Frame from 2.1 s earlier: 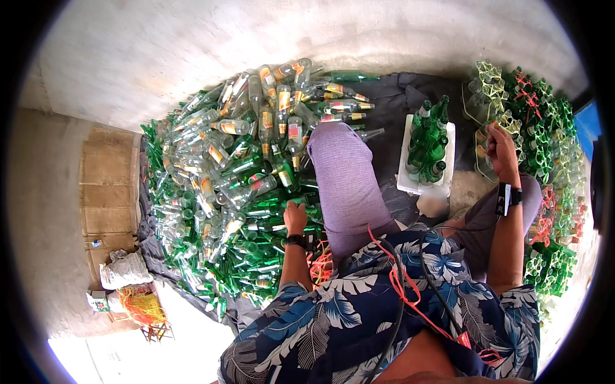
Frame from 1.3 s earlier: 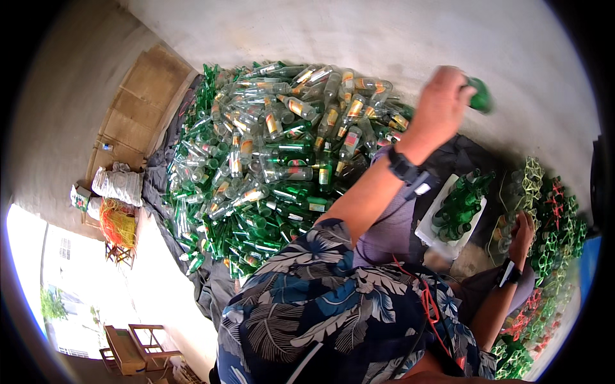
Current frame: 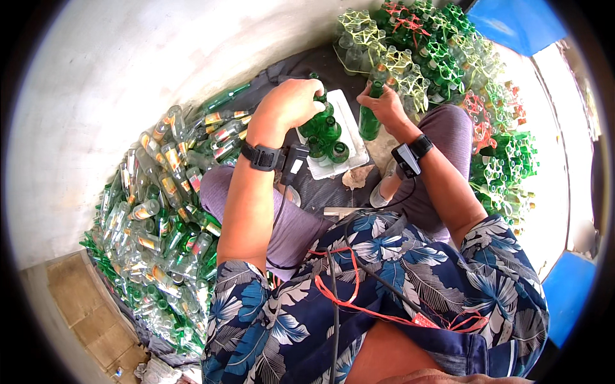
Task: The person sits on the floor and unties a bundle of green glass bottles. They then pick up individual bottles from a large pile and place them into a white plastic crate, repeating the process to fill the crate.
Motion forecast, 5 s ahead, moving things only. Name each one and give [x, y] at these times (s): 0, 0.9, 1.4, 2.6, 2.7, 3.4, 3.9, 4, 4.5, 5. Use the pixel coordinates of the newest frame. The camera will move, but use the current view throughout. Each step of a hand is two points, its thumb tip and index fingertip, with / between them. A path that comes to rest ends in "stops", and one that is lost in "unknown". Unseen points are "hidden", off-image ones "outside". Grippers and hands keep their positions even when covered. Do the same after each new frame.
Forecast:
green glass bottle: [370, 115] [358, 127] [347, 131] stops
left hand: [319, 107]/[316, 95] [309, 103]/[307, 90] [309, 104]/[307, 92] [311, 104]/[310, 91] [312, 104]/[310, 92] [239, 57]/[238, 50] [186, 190]/[183, 193] [194, 198]/[194, 201] [229, 204]/[229, 206] [265, 229]/[264, 231]
right hand: [358, 98]/[364, 97] [341, 118]/[348, 117] [336, 128]/[342, 122] [344, 130]/[350, 121] [344, 131]/[350, 120] [343, 135]/[347, 122] [355, 128]/[353, 121] [358, 125]/[358, 118] [355, 130]/[358, 121] [360, 127]/[361, 118]

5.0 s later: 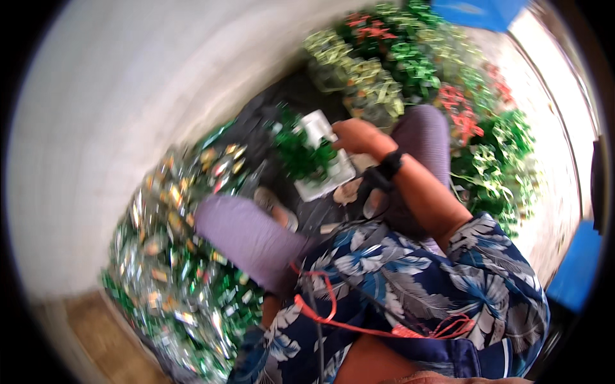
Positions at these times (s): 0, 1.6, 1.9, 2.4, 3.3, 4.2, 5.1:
green glass bottle: hidden hidden hidden [147, 268] [314, 71] [328, 82] [325, 126]
left hand: [267, 254]/[266, 256] [261, 278]/[271, 275] [264, 275]/[261, 275] [162, 261]/[157, 252] [286, 95]/[278, 64] [259, 91]/[253, 84] [263, 105]/[259, 96]
right hand: [339, 144]/[339, 135] [350, 139]/[351, 133] [346, 139]/[345, 133] [345, 129]/[345, 122] [333, 63]/[324, 53] [339, 64]/[341, 69] [318, 119]/[329, 114]

